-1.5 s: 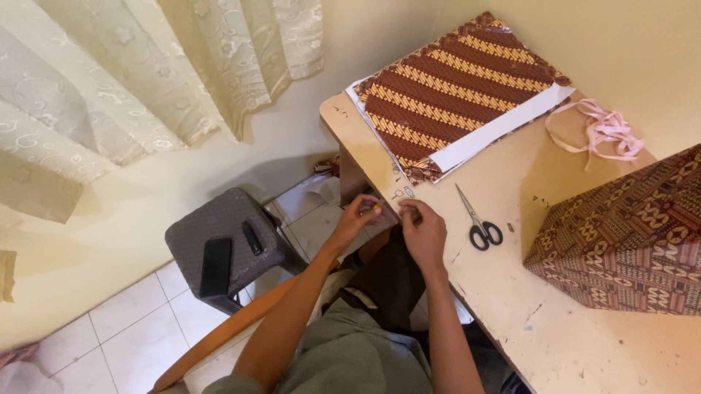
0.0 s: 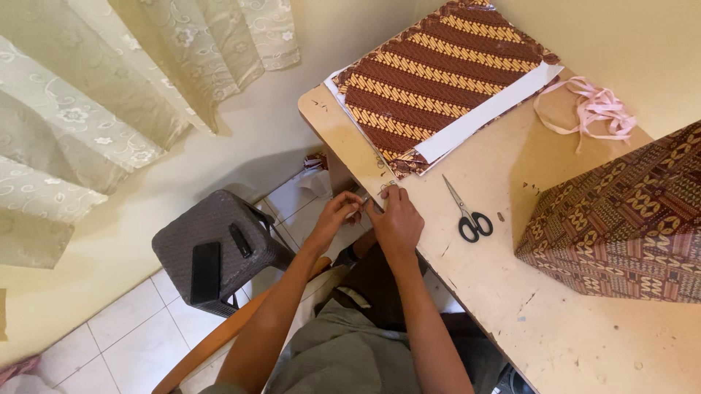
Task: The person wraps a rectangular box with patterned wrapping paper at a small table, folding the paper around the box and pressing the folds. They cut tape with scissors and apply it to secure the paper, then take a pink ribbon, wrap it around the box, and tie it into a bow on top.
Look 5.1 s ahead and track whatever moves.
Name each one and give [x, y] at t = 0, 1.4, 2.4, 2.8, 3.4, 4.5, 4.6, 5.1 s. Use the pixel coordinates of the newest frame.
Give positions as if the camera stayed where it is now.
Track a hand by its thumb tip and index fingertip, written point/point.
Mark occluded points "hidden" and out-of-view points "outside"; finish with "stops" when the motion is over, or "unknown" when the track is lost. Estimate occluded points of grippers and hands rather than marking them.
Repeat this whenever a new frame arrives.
black-handled scissors: [468, 216] [468, 216] [460, 206] [462, 207] [431, 238] [433, 247] stops
small yellowish tape roll: [356, 206] [354, 206] [355, 205] [357, 202] [361, 218] [382, 223] stops
left hand: [356, 204]/[360, 204] [352, 201]/[369, 195] [364, 205]/[374, 185] [362, 200]/[372, 181] [371, 219]/[378, 190] [394, 234]/[406, 202] stops
right hand: [370, 200]/[386, 198] [372, 204]/[384, 197] [450, 213]/[461, 199] [462, 225]/[468, 204] [443, 255]/[430, 232] [430, 260]/[423, 241] stops

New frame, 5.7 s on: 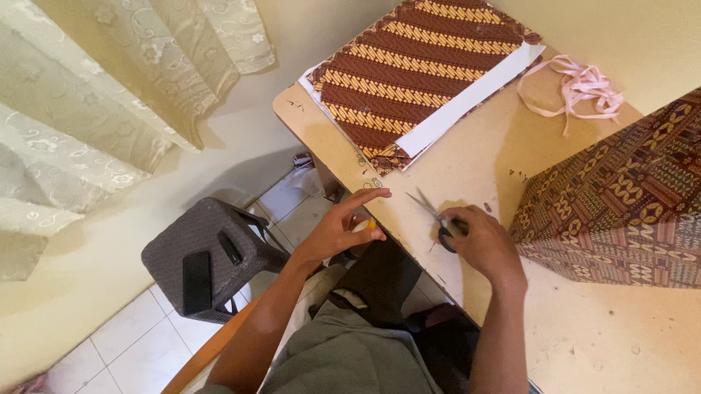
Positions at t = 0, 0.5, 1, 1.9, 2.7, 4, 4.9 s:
black-handled scissors: [442, 221] [453, 232] stops
small yellowish tape roll: [365, 225] [369, 240] [366, 245] [375, 197] [404, 221] stops
left hand: [379, 235]/[387, 195] [385, 252]/[395, 207] [383, 258]/[395, 214] [396, 213]/[390, 169] [684, 206]/outside outside outside
right hand: [445, 241]/[446, 220] [414, 201]/[403, 201] [403, 209]/[399, 208] [451, 207]/[443, 211] outside outside outside

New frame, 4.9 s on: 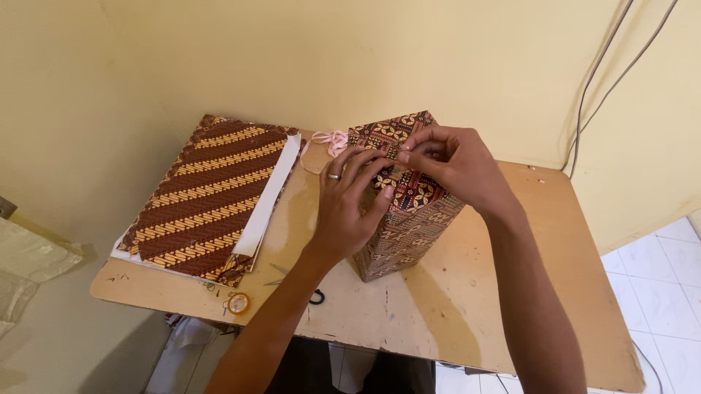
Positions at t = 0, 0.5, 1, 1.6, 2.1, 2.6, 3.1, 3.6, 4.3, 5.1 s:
box wrapped in patterned paper: [405, 202] [406, 202] [406, 201] [406, 202] [404, 202] [400, 202] [394, 210] [394, 204] [392, 195] [386, 228]
left hand: [390, 189]/[386, 163] [391, 189]/[387, 162] [390, 190]/[388, 163] [390, 188]/[392, 171] [390, 189]/[394, 171] [389, 188]/[392, 172] [374, 168]/[371, 147] [383, 134]/[376, 127] [339, 173]/[355, 174] [354, 212]/[356, 200]
right hand: [402, 158]/[405, 155] [401, 158]/[406, 155] [397, 164]/[407, 154] [399, 152]/[406, 151] [399, 152]/[406, 150] [398, 149]/[406, 147] [401, 148]/[409, 144] [395, 151]/[411, 143] [418, 231]/[422, 217] [443, 221]/[430, 215]

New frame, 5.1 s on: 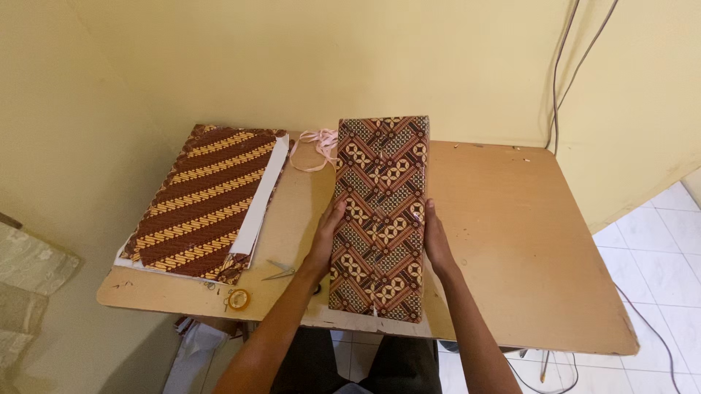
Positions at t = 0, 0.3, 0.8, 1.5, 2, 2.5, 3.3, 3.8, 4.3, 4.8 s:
box wrapped in patterned paper: [379, 217] [378, 219] [375, 220] [378, 216] [392, 215] [385, 222] [396, 217] stops
black-handled scissors: [290, 274] [290, 274] [290, 274] [290, 274] [290, 274] [290, 274] [281, 277] [286, 276] [291, 275] [315, 273]
left hand: [341, 202]/[345, 192] [345, 205]/[344, 188] [369, 210]/[341, 185] [360, 202]/[329, 183] [357, 247]/[361, 233] [327, 255]/[353, 254] [320, 286]/[304, 266] [321, 284]/[305, 268] stops
right hand: [430, 204]/[420, 200] [430, 204]/[416, 202] [430, 204]/[411, 207] [427, 191]/[425, 192] [400, 222]/[414, 186] [384, 243]/[383, 207] [403, 243]/[398, 217] [404, 242]/[398, 217] [403, 241]/[398, 217] [392, 253]/[381, 226]

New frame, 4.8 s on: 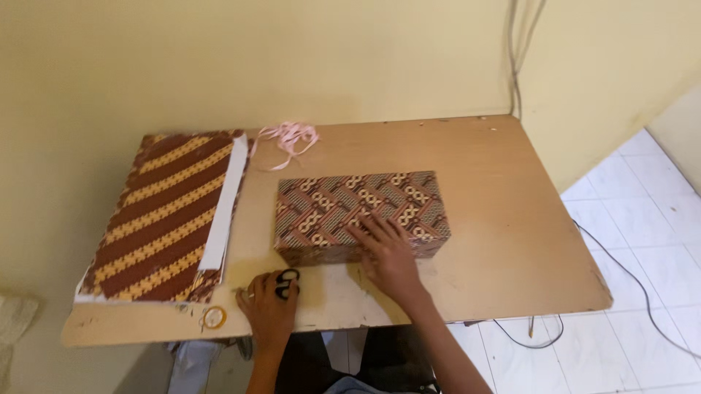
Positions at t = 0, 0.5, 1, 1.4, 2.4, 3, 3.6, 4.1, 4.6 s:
black-handled scissors: [280, 286] [282, 289] [278, 292] [260, 297] [234, 298] [226, 301] stops
pink ribbon: [288, 139] [288, 139] [288, 139] [288, 139] [288, 139] [288, 139] [289, 145] [298, 149] [307, 135]
left hand: [294, 284]/[278, 272] [300, 288]/[280, 274] [294, 290]/[277, 278] [277, 293]/[259, 281] [251, 295]/[233, 286] [248, 194]/[249, 189] [291, 180]/[284, 180] [299, 133]/[299, 136] [258, 144]/[259, 148]
right hand: [363, 251]/[348, 224] [357, 257]/[348, 232] [358, 256]/[346, 231] [358, 261]/[344, 232] [341, 270]/[330, 248] [334, 221]/[330, 215] [318, 185]/[318, 181] [315, 157]/[307, 163] [386, 131]/[381, 135]

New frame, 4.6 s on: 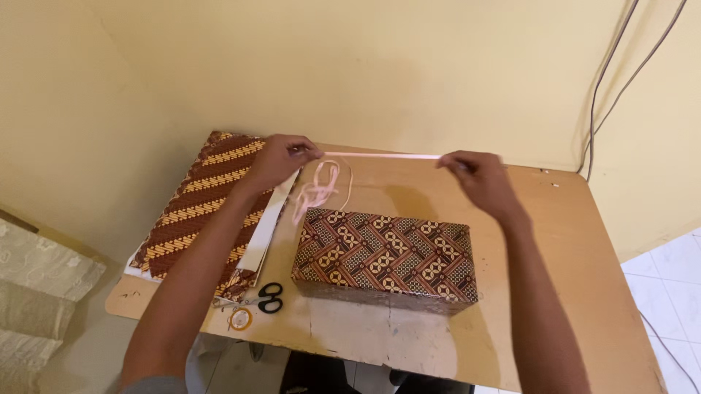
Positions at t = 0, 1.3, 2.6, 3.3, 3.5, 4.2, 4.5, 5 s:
box wrapped in patterned paper: [384, 259] [384, 259] [384, 259] [383, 257] [385, 257] [396, 250] [402, 242] [401, 226]
pink ribbon: [367, 155] [394, 208] [382, 243] [384, 247] [385, 246] [396, 245] [403, 229] [401, 184]
left hand: [318, 157]/[317, 159] [382, 200]/[382, 194] [302, 234]/[304, 231] [294, 247]/[300, 245] [297, 252]/[301, 251] [303, 249]/[307, 242] [300, 228]/[306, 223] [301, 225]/[305, 215]
right hand: [446, 163]/[440, 166] [401, 223]/[400, 197] [471, 254]/[473, 253] [474, 268]/[465, 267] [466, 277]/[461, 269] [470, 279]/[469, 266] [478, 281]/[476, 269] [473, 259]/[469, 247]

